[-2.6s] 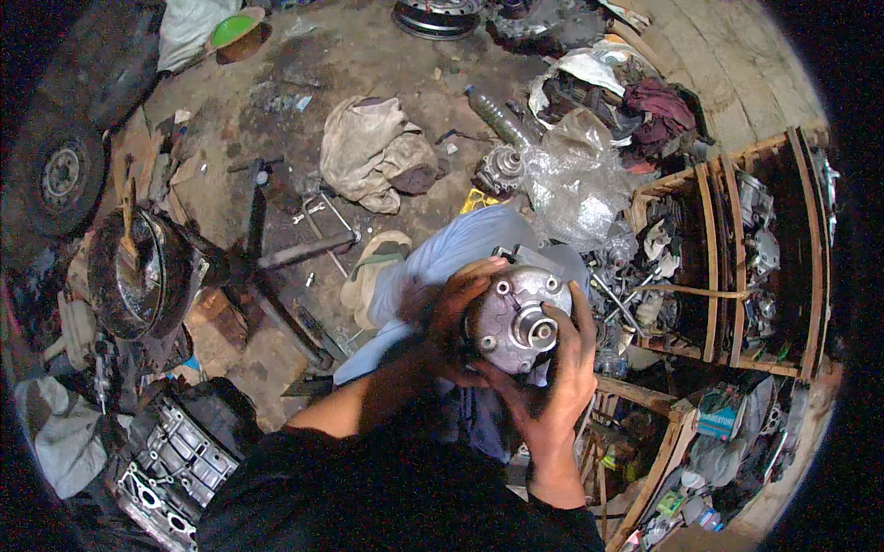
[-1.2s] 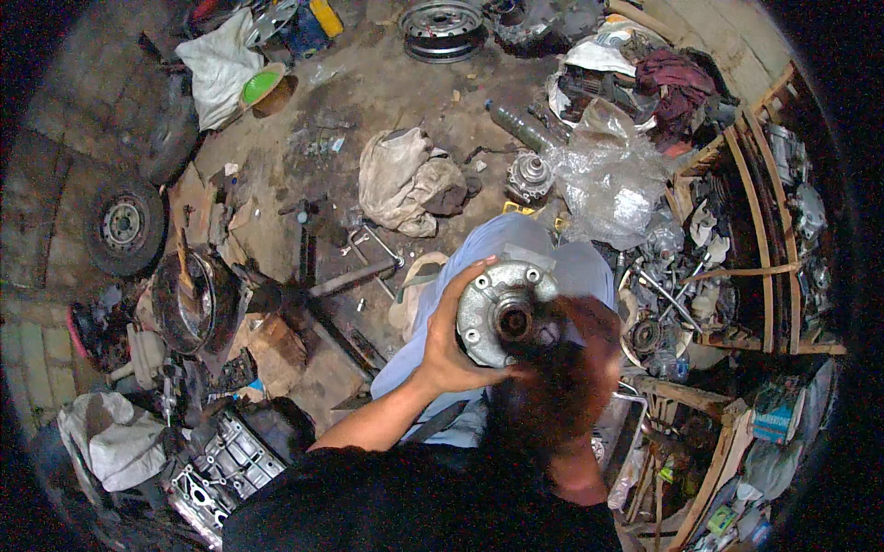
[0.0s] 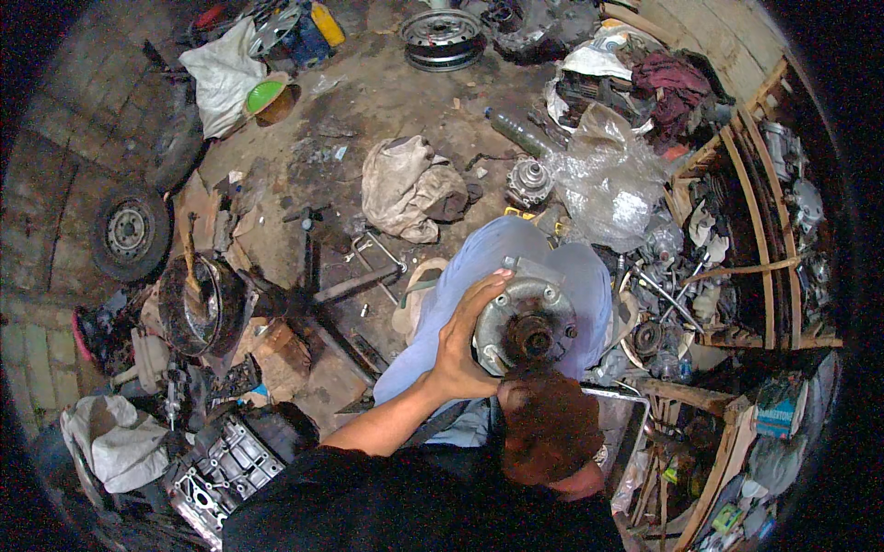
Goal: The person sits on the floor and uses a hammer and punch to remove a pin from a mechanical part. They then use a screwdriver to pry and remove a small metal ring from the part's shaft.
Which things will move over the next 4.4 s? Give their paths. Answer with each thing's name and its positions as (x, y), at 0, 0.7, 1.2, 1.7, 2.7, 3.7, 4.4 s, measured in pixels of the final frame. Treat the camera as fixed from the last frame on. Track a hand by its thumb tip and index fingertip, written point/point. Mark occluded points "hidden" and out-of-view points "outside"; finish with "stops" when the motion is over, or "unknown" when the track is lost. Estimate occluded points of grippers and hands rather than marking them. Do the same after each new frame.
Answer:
screwdriver: hidden hidden hidden hidden (551, 362) (554, 394) (530, 392)
left hand: (525, 366)/(503, 283) (523, 363)/(504, 276) (527, 372)/(508, 280) (531, 365)/(510, 279) (548, 367)/(522, 271) (541, 377)/(521, 283) (524, 377)/(506, 289)
right hand: (492, 389)/(520, 360) (501, 409)/(512, 385) (531, 394)/(539, 371) (544, 383)/(527, 378) (571, 392)/(568, 363) (553, 413)/(561, 405) (512, 426)/(511, 404)

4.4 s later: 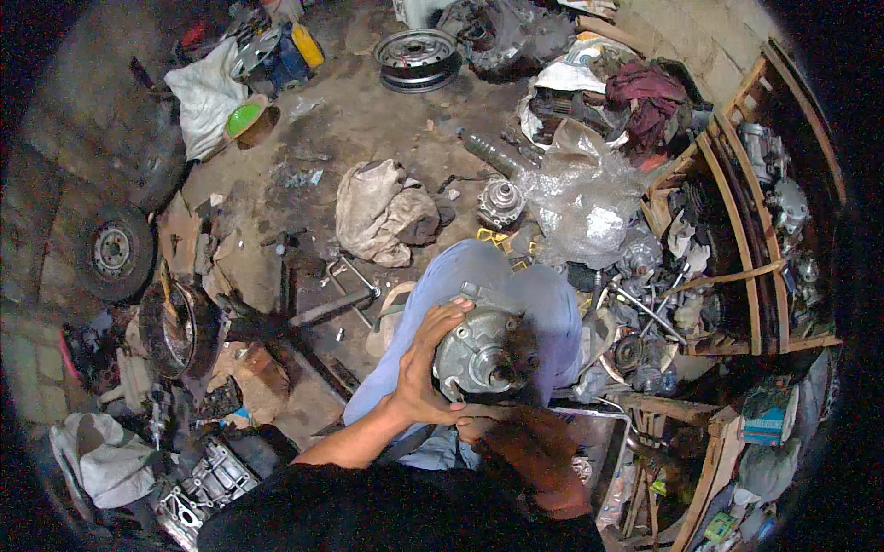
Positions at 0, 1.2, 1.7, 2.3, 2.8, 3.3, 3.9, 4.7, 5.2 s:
screwdriver: (486, 418) (480, 421) (499, 421) (487, 413) (511, 415) (542, 418) (534, 430) (550, 433) (562, 371)
left hand: (482, 403)/(460, 317) (484, 385)/(463, 312) (489, 389)/(470, 316) (495, 395)/(475, 314) (499, 397)/(483, 317) (507, 397)/(491, 313) (510, 412)/(490, 314) (510, 402)/(492, 316) (509, 405)/(487, 315)
right hand: (469, 452)/(466, 431) (461, 423)/(460, 393) (480, 401)/(472, 385) (487, 401)/(477, 385) (497, 397)/(505, 388) (513, 415)/(534, 383) (503, 421)/(531, 420) (530, 430)/(549, 417) (573, 382)/(624, 381)

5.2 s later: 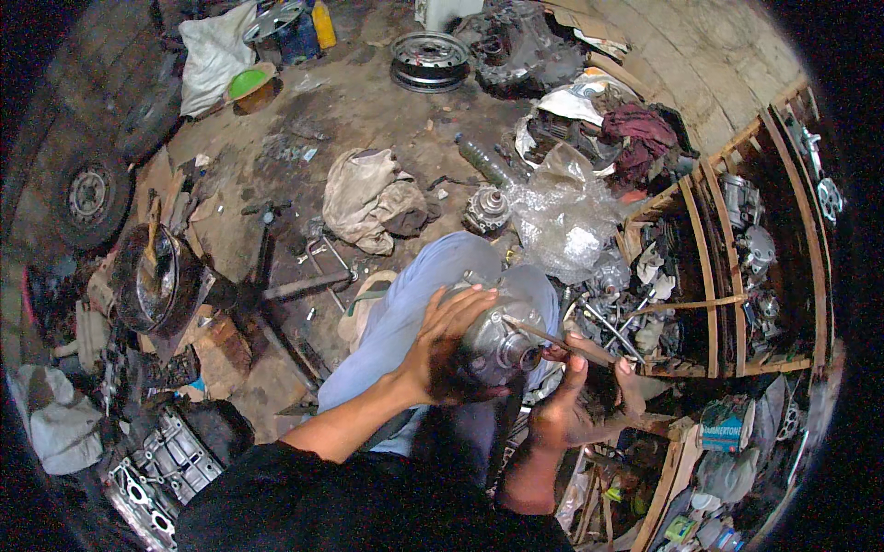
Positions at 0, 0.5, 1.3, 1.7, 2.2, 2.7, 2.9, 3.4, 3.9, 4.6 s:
screwdriver: (568, 346) (557, 350) (551, 355) (560, 349) (569, 373) (566, 376) (567, 384) (586, 397) (589, 382) (590, 385)
left hand: (498, 388)/(491, 298) (493, 392)/(493, 301) (502, 388)/(495, 304) (505, 387)/(494, 296) (504, 398)/(494, 307) (502, 388)/(495, 308) (501, 387)/(499, 315) (512, 399)/(498, 330) (512, 404)/(505, 333) (503, 395)/(516, 328)
right hand: (576, 357)/(621, 356) (577, 357)/(593, 347) (574, 358)/(584, 353) (582, 356)/(601, 356) (593, 421)/(601, 389) (581, 416)/(583, 384) (585, 417)/(586, 399) (596, 439)/(599, 402) (587, 377)/(608, 385) (587, 403)/(597, 395)

